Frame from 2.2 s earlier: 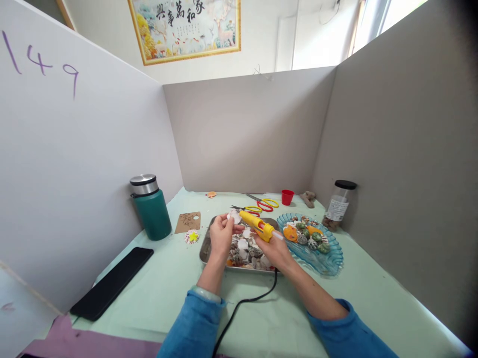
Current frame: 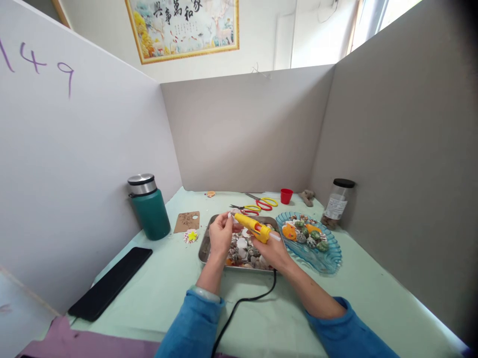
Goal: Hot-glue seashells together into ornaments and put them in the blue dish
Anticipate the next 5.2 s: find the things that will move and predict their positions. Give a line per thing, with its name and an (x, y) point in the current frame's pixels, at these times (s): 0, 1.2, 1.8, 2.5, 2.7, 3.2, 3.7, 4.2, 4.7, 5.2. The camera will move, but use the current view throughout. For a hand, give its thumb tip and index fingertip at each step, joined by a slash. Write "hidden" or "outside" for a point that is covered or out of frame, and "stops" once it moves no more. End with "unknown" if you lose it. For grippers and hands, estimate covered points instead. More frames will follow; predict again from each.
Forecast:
yellow hot glue gun: (255, 228) (258, 225) (259, 224) (257, 226) (256, 226) (256, 226) (262, 224) (278, 213) (275, 215) (272, 215)
white and red striped seashell ornament: (233, 218) (234, 216) (234, 216) (234, 216) (234, 215) (235, 215) (235, 215) (253, 224) (253, 228) (251, 230)
left hand: (234, 215)/(233, 214) (232, 215)/(231, 213) (233, 214)/(230, 213) (236, 214)/(235, 214) (235, 214)/(234, 214) (237, 214)/(236, 215) (235, 214)/(232, 213) (254, 223)/(250, 223) (249, 222)/(249, 224) (249, 222)/(249, 229)
right hand: (254, 238)/(249, 234) (256, 235)/(252, 232) (256, 234)/(253, 233) (255, 235)/(252, 236) (255, 235)/(251, 235) (254, 235)/(252, 235) (256, 230)/(254, 229) (264, 220)/(265, 218) (262, 223)/(262, 220) (260, 223)/(261, 221)

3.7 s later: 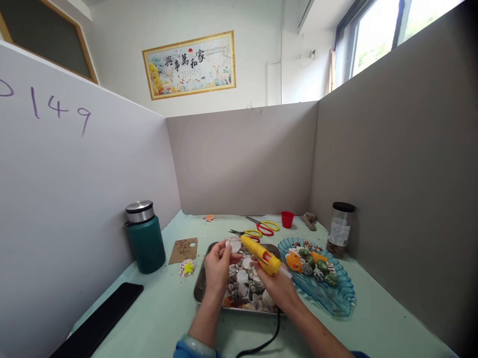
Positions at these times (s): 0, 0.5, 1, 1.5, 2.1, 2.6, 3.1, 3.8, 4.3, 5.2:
yellow hot glue gun: (262, 255) (279, 242) (276, 245) (273, 245) stops
white and red striped seashell ornament: (234, 245) (253, 255) (253, 260) (251, 262) (256, 265) (258, 266) (257, 266) (258, 267) (258, 266) (255, 265)
left hand: (233, 244)/(231, 242) (253, 254)/(250, 254) (248, 253)/(249, 254) (249, 254)/(249, 261) (251, 259)/(254, 262) (256, 266)/(252, 269) (255, 259)/(256, 266) (258, 266)/(255, 270) (259, 267)/(255, 272) (252, 258)/(251, 260)
right hand: (256, 263)/(254, 261) (264, 251)/(266, 247) (262, 255)/(262, 250) stops

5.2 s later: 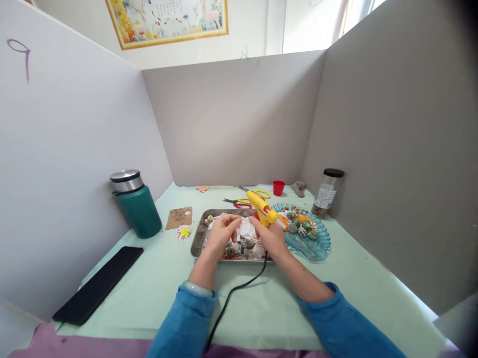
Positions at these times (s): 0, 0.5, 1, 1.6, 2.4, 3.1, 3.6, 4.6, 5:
yellow hot glue gun: (262, 208) (264, 207) (260, 208) (240, 231) (240, 238) stops
white and red striped seashell ornament: (246, 225) (247, 224) (240, 223) (224, 212) (246, 226) (246, 225) (241, 224) (245, 221) (244, 221)
left hand: (243, 219)/(243, 222) (244, 220)/(245, 222) (239, 215)/(236, 220) (222, 206)/(221, 207) (247, 219)/(244, 222) (245, 218)/(244, 221) (239, 216)/(238, 221) (244, 218)/(242, 221) (240, 216)/(239, 219)
right hand: (251, 216)/(253, 214) (252, 216)/(254, 212) (251, 216)/(251, 214) (240, 240)/(242, 229) (251, 218)/(248, 219) (251, 219)/(249, 224) (246, 221)/(248, 222) (255, 216)/(253, 219) (250, 217)/(250, 221)

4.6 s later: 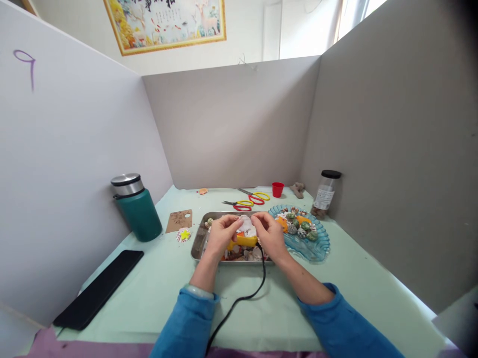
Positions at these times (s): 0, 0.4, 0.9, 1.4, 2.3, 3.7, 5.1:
left hand: (244, 220)/(242, 223) (240, 218)/(239, 221) (239, 217)/(238, 217) (245, 219)/(244, 218) (245, 222)/(243, 219) (237, 217)/(236, 223) (235, 215)/(235, 225)

